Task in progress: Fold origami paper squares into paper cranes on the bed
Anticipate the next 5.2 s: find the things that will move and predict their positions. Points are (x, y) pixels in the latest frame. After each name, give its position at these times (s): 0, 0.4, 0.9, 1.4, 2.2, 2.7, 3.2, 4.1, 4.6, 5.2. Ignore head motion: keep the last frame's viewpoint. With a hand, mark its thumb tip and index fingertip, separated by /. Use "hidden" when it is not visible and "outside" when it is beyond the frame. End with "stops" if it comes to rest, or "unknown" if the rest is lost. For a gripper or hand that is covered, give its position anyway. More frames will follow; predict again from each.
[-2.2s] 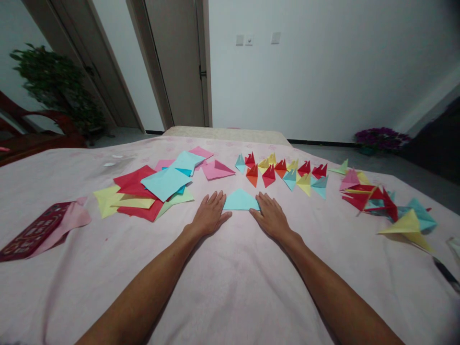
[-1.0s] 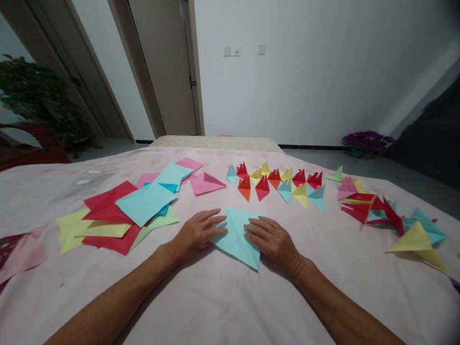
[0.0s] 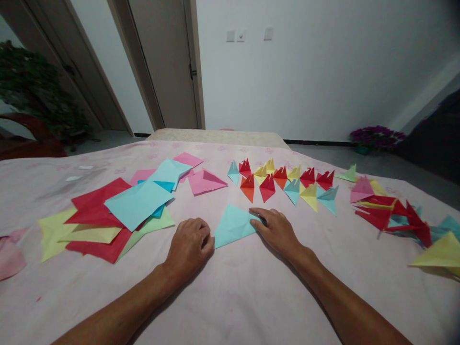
light blue origami paper square: (234, 226) (237, 224) (231, 220) (234, 228) (238, 236) (231, 242) (236, 231) (231, 232) (233, 220) (232, 219)
left hand: (210, 236)/(208, 243) (217, 240)/(232, 232) (232, 273)/(243, 238) (215, 260)/(220, 229) (209, 226)/(215, 228) (206, 240)/(220, 233) (212, 223)/(213, 229) (206, 236)/(219, 229) (215, 232)/(217, 233) (209, 224)/(207, 229)
right hand: (253, 220)/(250, 211) (251, 220)/(252, 211) (241, 245)/(233, 222) (252, 233)/(254, 212) (270, 246)/(256, 242) (258, 247)/(245, 241) (262, 218)/(258, 204) (259, 236)/(242, 231) (252, 224)/(252, 229) (250, 220)/(260, 227)

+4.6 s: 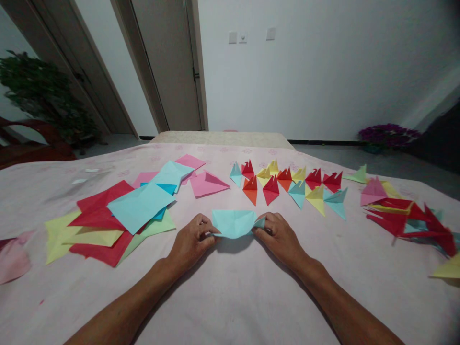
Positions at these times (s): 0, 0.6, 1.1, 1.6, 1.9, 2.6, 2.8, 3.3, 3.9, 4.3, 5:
light blue origami paper square: (235, 223) (234, 223) (235, 224) (235, 224) (236, 223) (238, 230) (236, 229) (234, 244) (229, 231) stops
left hand: (216, 236)/(218, 237) (210, 228)/(208, 233) (219, 237)/(235, 226) (227, 258)/(234, 230) (221, 243)/(222, 220) (224, 238)/(226, 219) (217, 240)/(222, 241) (212, 244)/(221, 241) (212, 240)/(211, 236) (209, 231)/(201, 233) (226, 260)/(230, 229)
right hand: (254, 228)/(254, 234) (253, 223)/(264, 231) (255, 230)/(238, 220) (245, 243)/(243, 218) (248, 235)/(253, 213) (256, 247)/(247, 249) (256, 249)/(244, 243) (263, 245)/(249, 242) (253, 238)/(251, 239) (251, 228)/(257, 233) (237, 253)/(232, 226)

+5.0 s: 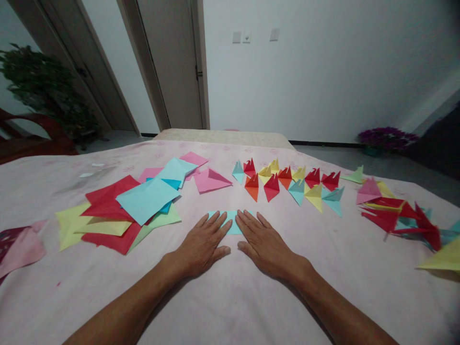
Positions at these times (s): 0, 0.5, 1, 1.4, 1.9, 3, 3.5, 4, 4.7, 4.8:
left hand: (230, 250)/(234, 223) (213, 228)/(212, 204) (217, 225)/(218, 206) (208, 222)/(214, 224) (212, 220)/(216, 216) (218, 236)/(225, 236) (208, 235)/(212, 233) (211, 231)/(211, 231) (210, 229)/(211, 228) (209, 226)/(210, 225)
right hand: (240, 244)/(235, 219) (249, 231)/(255, 208) (256, 231)/(253, 227) (262, 232)/(252, 230) (263, 232)/(253, 231) (251, 246)/(240, 238) (255, 240)/(244, 239) (247, 230)/(259, 243) (250, 229)/(261, 239) (251, 229)/(261, 238)

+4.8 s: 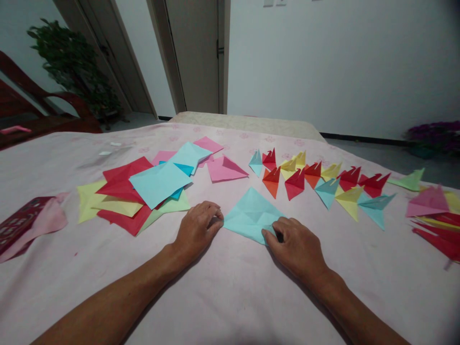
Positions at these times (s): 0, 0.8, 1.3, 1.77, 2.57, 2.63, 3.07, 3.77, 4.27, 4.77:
light blue origami paper square: (252, 217) (252, 217) (261, 227) (266, 231) (266, 235) (265, 235) (264, 239) stops
left hand: (221, 220)/(222, 220) (240, 260)/(250, 241) (241, 249)/(252, 232) (248, 275)/(262, 249) (242, 258)/(254, 238) (242, 257)/(253, 236) (238, 250)/(249, 230) (238, 247)/(244, 227) (240, 245)/(243, 230) (250, 254)/(253, 224)
right hand: (267, 230)/(278, 242) (271, 226)/(275, 202) (277, 239)/(277, 216) (269, 220)/(268, 208) (265, 218)/(255, 211) (266, 219)/(254, 212) (280, 232)/(255, 222) (279, 235)/(256, 225) (276, 233)/(260, 231) (275, 240)/(263, 231)

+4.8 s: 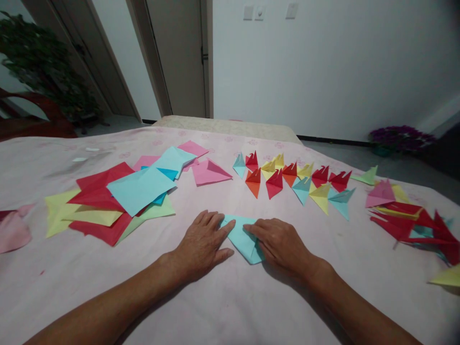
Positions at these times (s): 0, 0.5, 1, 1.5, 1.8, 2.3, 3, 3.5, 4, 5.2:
light blue origami paper square: (243, 237) (240, 235) (243, 236) (244, 228) (241, 233) (242, 228) (242, 223) stops
left hand: (232, 252)/(236, 223) (227, 251)/(234, 221) (221, 224)/(226, 207) (232, 254)/(245, 240) (224, 249)/(234, 254) (215, 225)/(221, 230) (213, 231)/(215, 231) (214, 228)/(213, 230) (216, 231)/(215, 231) (233, 260)/(238, 248)
right hand: (255, 237)/(245, 229) (249, 237)/(248, 220) (256, 239)/(259, 236) (242, 263)/(240, 253) (250, 265)/(238, 241) (264, 255)/(249, 248) (256, 246)/(256, 253) (258, 236)/(269, 249) (249, 246)/(248, 244) (260, 240)/(262, 221)

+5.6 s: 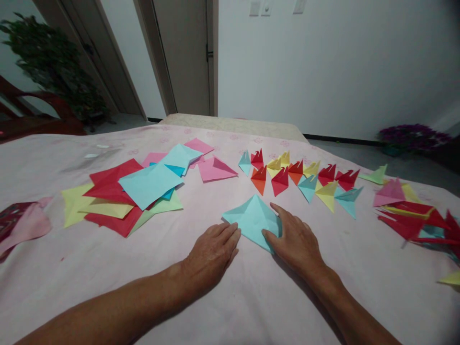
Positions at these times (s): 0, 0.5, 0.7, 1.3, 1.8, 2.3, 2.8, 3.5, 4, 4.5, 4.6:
light blue origami paper square: (254, 221) (258, 224) (259, 224) (261, 229) (262, 233) (261, 235) (261, 236) (262, 237) (261, 236) (242, 225) (240, 224)
left hand: (237, 248)/(244, 233) (241, 262)/(247, 235) (243, 264)/(251, 236) (244, 259)/(250, 233) (242, 253)/(248, 230) (237, 247)/(244, 228) (236, 248)/(240, 225) (238, 246)/(242, 220) (241, 250)/(245, 222) (227, 236)/(235, 223) (220, 229)/(227, 222)
right hand: (269, 228)/(272, 204) (270, 234)/(274, 210) (271, 231)/(270, 213) (257, 216)/(259, 209) (259, 216)/(251, 212) (266, 222)/(250, 218) (269, 224)/(249, 219) (269, 225)/(249, 219) (283, 228)/(269, 230) (251, 234)/(237, 221) (252, 234)/(238, 221)

